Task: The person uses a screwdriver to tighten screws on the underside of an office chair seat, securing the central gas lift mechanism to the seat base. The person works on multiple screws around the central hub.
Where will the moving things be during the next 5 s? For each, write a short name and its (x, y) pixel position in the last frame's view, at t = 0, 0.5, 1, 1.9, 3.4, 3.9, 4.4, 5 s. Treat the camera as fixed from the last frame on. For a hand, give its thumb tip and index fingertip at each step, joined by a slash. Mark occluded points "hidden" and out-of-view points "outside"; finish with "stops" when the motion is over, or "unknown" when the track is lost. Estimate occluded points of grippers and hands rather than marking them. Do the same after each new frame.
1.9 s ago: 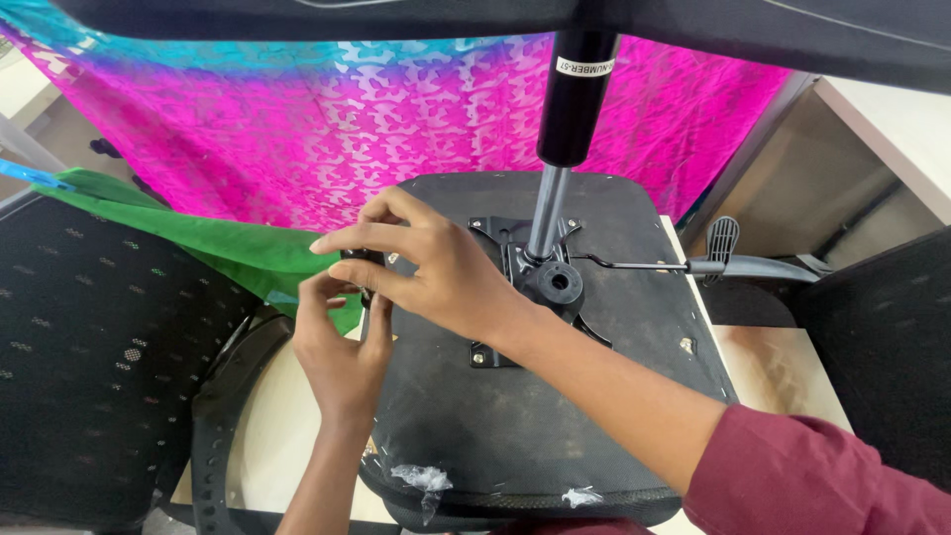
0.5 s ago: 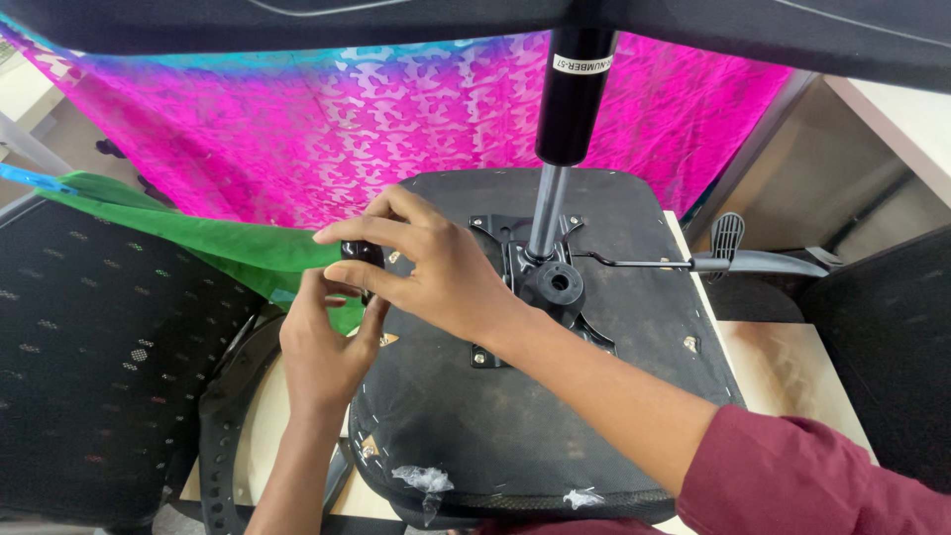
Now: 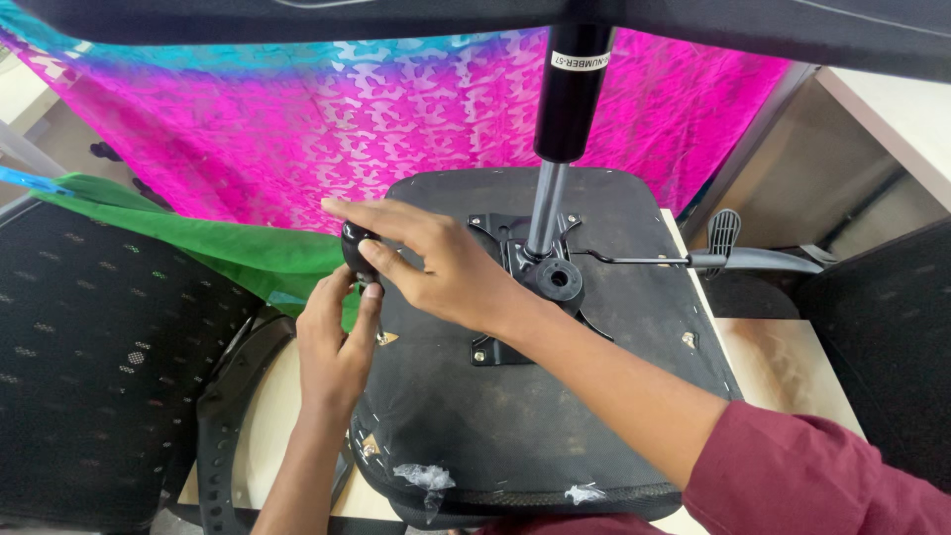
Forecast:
right hand: (351, 248)/(316, 199) (353, 266)/(337, 237) (339, 236)/(317, 210) (355, 261)/(339, 228) (352, 233)/(324, 198) (355, 246)/(327, 208) (353, 234)/(323, 197) (359, 244)/(333, 202)

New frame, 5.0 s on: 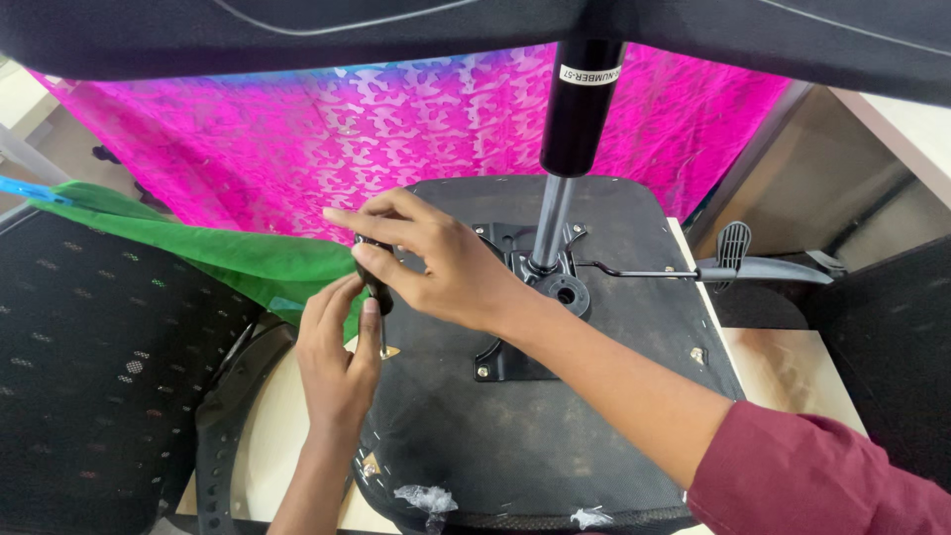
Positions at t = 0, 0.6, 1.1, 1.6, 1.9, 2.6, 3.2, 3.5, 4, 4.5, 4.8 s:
black-handled screwdriver: (380, 296) (377, 297) (372, 303) (374, 295) (364, 298) (365, 304) (371, 304) (367, 302) (370, 305) (375, 300) (401, 293)
left hand: (378, 302)/(355, 275) (387, 308)/(351, 272) (388, 305)/(357, 286) (378, 301)/(358, 275) (379, 308)/(348, 278) (381, 307)/(353, 288) (380, 312)/(350, 288) (379, 310)/(358, 283) (397, 317)/(354, 287) (422, 355)/(354, 290) (417, 324)/(376, 283)
right hand: (358, 262)/(331, 220) (349, 276)/(330, 245) (349, 277)/(328, 242) (358, 263)/(322, 221) (354, 267)/(320, 240) (351, 271)/(315, 242) (353, 289)/(340, 257) (349, 282)/(322, 256) (355, 276)/(324, 245) (344, 270)/(337, 229) (393, 249)/(393, 210)

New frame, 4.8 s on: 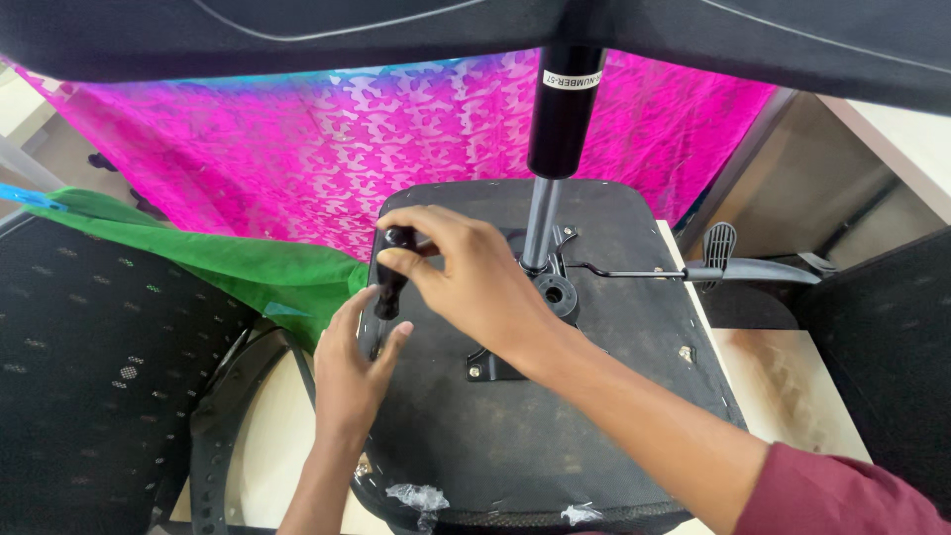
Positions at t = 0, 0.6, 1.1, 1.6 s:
black-handled screwdriver: (388, 300) (557, 386) (552, 404) (549, 402)
left hand: (409, 330)/(368, 291) (493, 411)/(489, 395) (503, 414)/(496, 406) (489, 390)/(465, 349)
right hand: (380, 257)/(381, 219) (637, 373)/(624, 339) (618, 416)/(613, 378) (624, 410)/(632, 343)

